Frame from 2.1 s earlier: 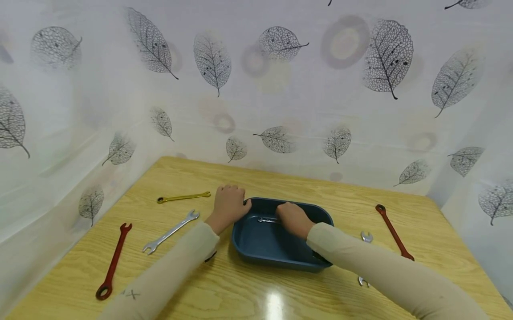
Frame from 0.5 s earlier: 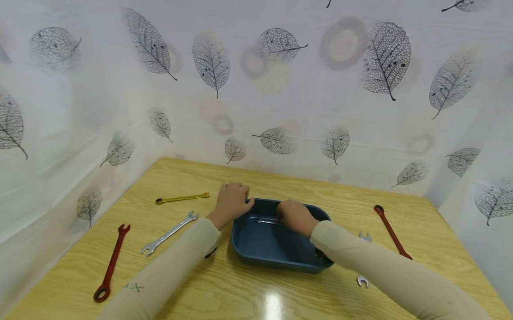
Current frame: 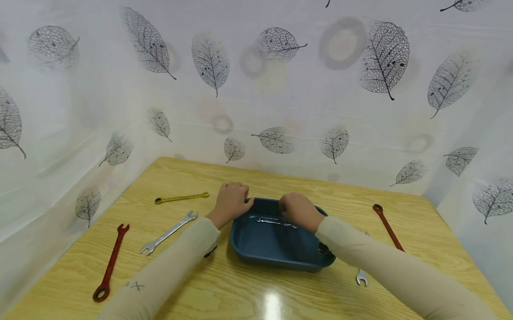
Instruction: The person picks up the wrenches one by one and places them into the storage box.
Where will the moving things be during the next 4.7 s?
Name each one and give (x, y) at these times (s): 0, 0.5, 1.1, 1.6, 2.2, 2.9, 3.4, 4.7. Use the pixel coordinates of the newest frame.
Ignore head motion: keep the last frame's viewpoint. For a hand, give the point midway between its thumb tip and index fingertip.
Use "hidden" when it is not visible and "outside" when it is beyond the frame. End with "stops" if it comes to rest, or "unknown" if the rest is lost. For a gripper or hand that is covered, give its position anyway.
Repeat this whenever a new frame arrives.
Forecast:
right hand: (281, 212) (285, 209) (311, 202) (342, 199) (369, 205) (389, 217) (384, 226) (389, 231)

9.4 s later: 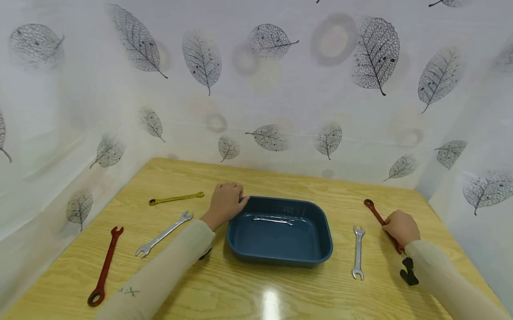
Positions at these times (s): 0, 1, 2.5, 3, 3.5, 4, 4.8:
red combination wrench: (385, 226) (384, 224) (378, 220) (378, 216) (374, 210) (366, 205) (344, 197)
right hand: (383, 228) (385, 227) (386, 227) (386, 224) (382, 217) (375, 212) (352, 203)

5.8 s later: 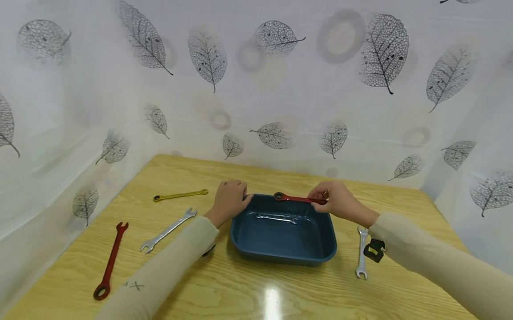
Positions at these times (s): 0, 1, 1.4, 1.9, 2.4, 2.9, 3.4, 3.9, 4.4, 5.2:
red combination wrench: (302, 199) (278, 207) (276, 209) (274, 213) (274, 215) (274, 214) (274, 216) (274, 217) stops
right hand: (311, 203) (283, 209) (280, 211) (275, 215) (272, 216) (273, 216) (272, 218) (275, 222) stops

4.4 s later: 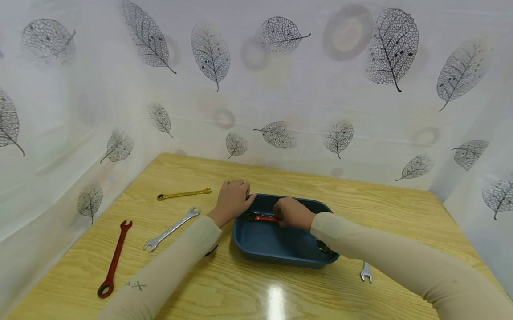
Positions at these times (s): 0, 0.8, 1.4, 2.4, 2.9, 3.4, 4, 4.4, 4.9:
right hand: (279, 224) (278, 225) (278, 225) (276, 225) (275, 223) (275, 220) (279, 214) (286, 210) (301, 206)

